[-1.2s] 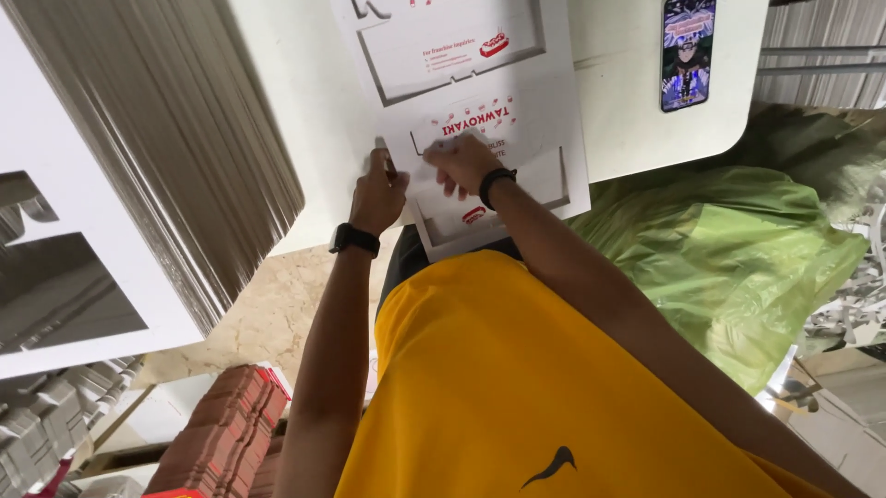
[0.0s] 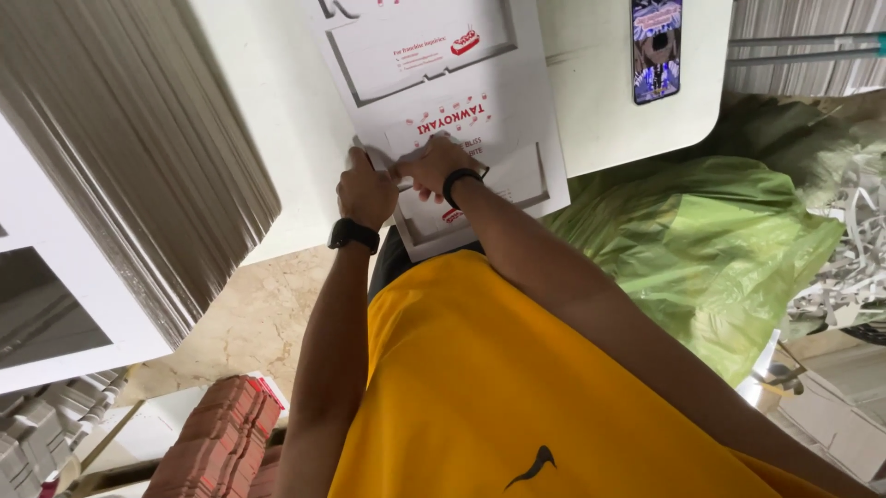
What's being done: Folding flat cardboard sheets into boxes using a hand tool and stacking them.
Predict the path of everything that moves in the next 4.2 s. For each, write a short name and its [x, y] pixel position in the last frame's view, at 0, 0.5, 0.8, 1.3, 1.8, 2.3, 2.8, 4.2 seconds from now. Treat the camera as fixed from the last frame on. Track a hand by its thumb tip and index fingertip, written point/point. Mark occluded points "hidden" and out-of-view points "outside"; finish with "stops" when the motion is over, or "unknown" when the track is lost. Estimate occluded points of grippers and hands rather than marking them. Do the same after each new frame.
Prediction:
left hand: [391, 174]/[373, 166] [402, 174]/[388, 180] [442, 176]/[429, 175] [405, 162]/[384, 160] [371, 169]/[351, 165] [454, 135]/[393, 100] [494, 124]/[409, 76] [476, 151]/[401, 81]
right hand: [396, 173]/[419, 177] [397, 169]/[412, 182] [426, 154]/[432, 147] [532, 129]/[531, 132] [507, 126]/[535, 116] [519, 106]/[520, 113] [517, 104]/[532, 130] [489, 129]/[526, 139]

